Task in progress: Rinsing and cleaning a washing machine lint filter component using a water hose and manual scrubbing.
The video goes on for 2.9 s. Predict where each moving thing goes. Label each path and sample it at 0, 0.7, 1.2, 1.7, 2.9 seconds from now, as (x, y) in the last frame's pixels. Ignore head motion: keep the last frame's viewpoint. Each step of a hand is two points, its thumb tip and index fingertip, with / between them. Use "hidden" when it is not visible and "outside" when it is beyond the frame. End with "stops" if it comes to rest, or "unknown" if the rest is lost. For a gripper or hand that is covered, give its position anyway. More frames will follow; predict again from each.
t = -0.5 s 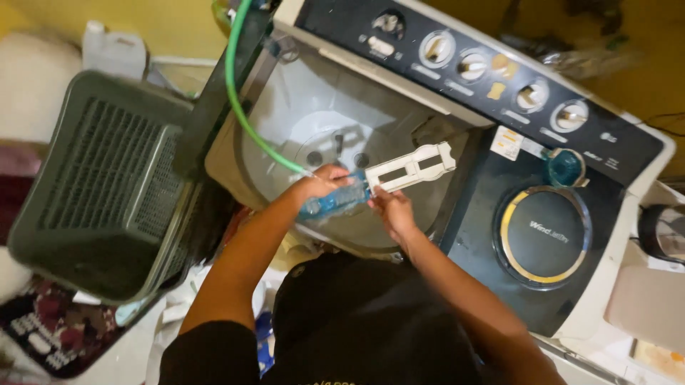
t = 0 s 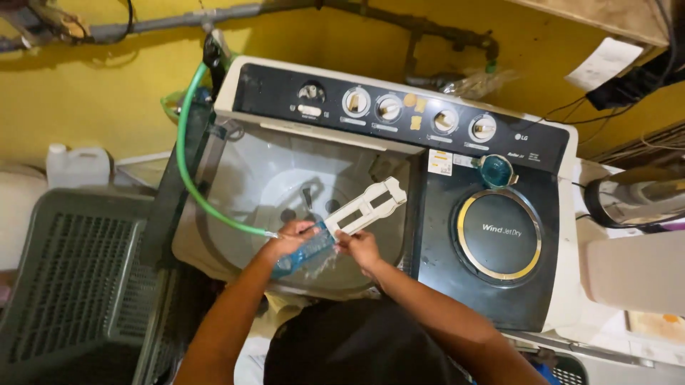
white and blue lint filter: (338, 224) (344, 216) (353, 218) (366, 209) (379, 201)
green water hose: (187, 180) (185, 183) (195, 193) (203, 193) (198, 156)
left hand: (319, 231)/(319, 224) (321, 240)/(305, 229) (301, 225)/(288, 233) (290, 230)/(292, 226) (278, 204)/(282, 204)
right hand: (332, 231)/(338, 235) (342, 221)/(347, 227) (346, 218)/(351, 217) (355, 217)/(359, 214) (363, 211)/(365, 210)

